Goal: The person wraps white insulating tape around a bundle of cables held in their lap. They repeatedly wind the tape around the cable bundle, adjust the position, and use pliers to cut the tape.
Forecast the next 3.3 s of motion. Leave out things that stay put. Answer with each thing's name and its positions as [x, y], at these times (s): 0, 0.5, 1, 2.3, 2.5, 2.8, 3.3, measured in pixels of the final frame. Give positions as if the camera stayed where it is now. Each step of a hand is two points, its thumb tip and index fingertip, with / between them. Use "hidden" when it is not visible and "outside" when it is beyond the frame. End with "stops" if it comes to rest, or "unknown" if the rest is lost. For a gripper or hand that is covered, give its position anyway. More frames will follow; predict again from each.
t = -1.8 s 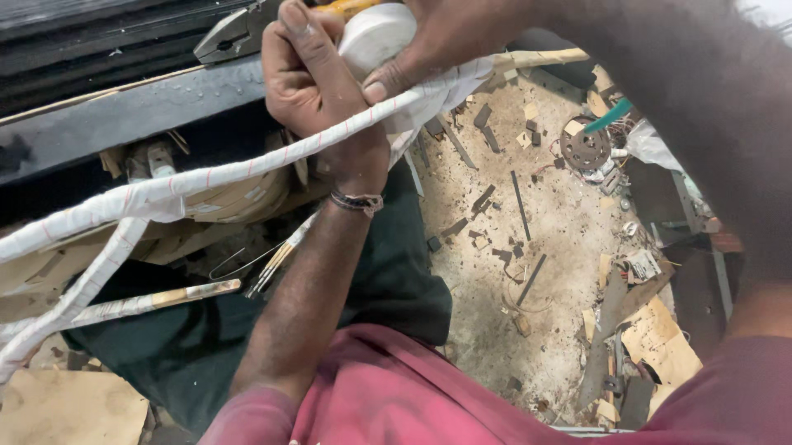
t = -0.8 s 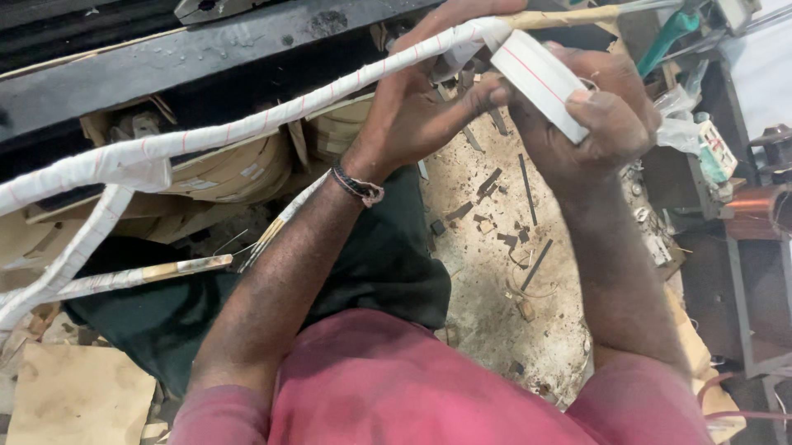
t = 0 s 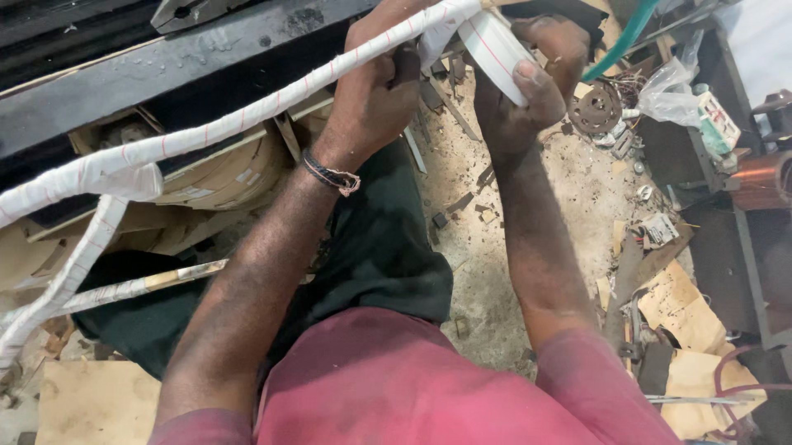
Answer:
white insulating tape roll: [499, 57] [494, 14] outside [389, 31] [387, 32] [382, 45] [376, 63]
left hand: [415, 46]/outside [443, 11]/outside [445, 2]/outside [395, 47]/outside [391, 55]/[378, 18] [404, 58]/[389, 34] [439, 40]/[425, 57]
right hand: [479, 54]/[529, 68] [504, 20]/outside outside [410, 94]/[424, 59] [389, 112]/[402, 68] [398, 81]/[404, 44] [384, 82]/[397, 33]

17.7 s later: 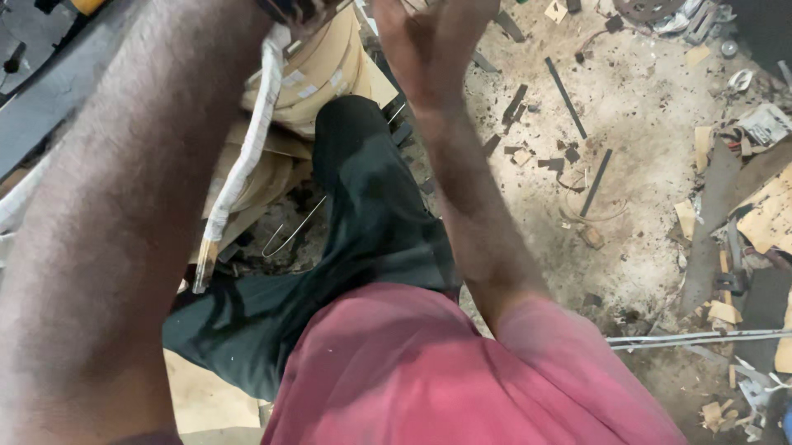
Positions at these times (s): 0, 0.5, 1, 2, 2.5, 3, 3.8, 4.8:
white insulating tape roll: hidden [450, 20] [489, 44] [523, 108] [515, 97] [515, 89] [478, 182] [421, 185]

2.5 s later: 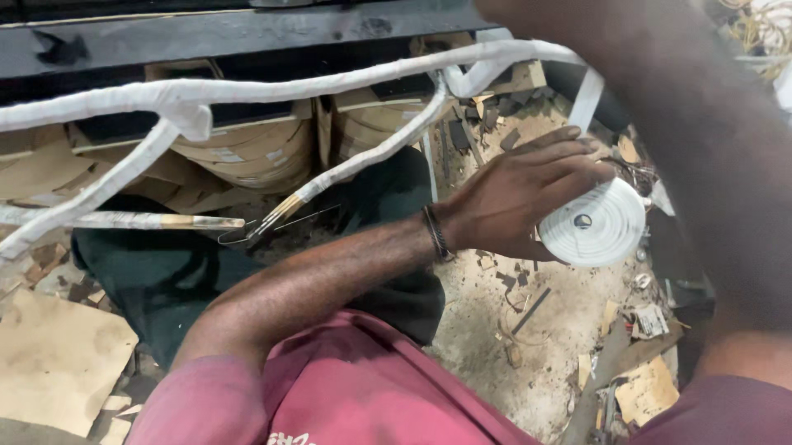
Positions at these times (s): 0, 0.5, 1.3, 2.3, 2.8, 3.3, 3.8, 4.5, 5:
white insulating tape roll: [592, 221] [614, 217] [540, 267] [478, 249] [475, 256] [451, 254] [422, 255] [400, 249] [384, 235]
teal-handled cutting pliers: hidden hidden hidden hidden hidden hidden [578, 270] [481, 284] [463, 269]
left hand: [581, 256]/[613, 167] [603, 269]/[627, 154] [531, 309]/[559, 219] [499, 267]/[499, 251] [494, 280]/[497, 254] [469, 268]/[468, 259] [441, 262]/[444, 255] [425, 252]/[425, 252] [419, 254]/[411, 243]

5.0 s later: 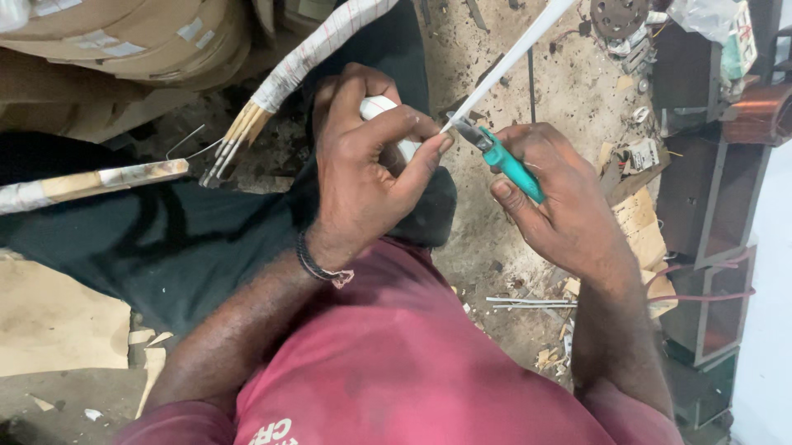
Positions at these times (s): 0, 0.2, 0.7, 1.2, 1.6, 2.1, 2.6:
white insulating tape roll: [390, 127] [392, 128] [468, 58] [497, 79] [517, 93] [527, 103] [538, 113]
teal-handled cutting pliers: [501, 157] [501, 151] [563, 179] [562, 182] [637, 147] hidden hidden
left hand: [442, 146]/[429, 134] [445, 145]/[432, 133] [507, 153]/[490, 143] [540, 141]/[549, 132] [469, 139]/[491, 115] [529, 119]/[531, 116] [549, 144]/[542, 111]
right hand: [489, 182]/[505, 157] [488, 176]/[522, 156] [544, 202]/[563, 178] [542, 203]/[567, 197] [618, 170]/[635, 155] unknown

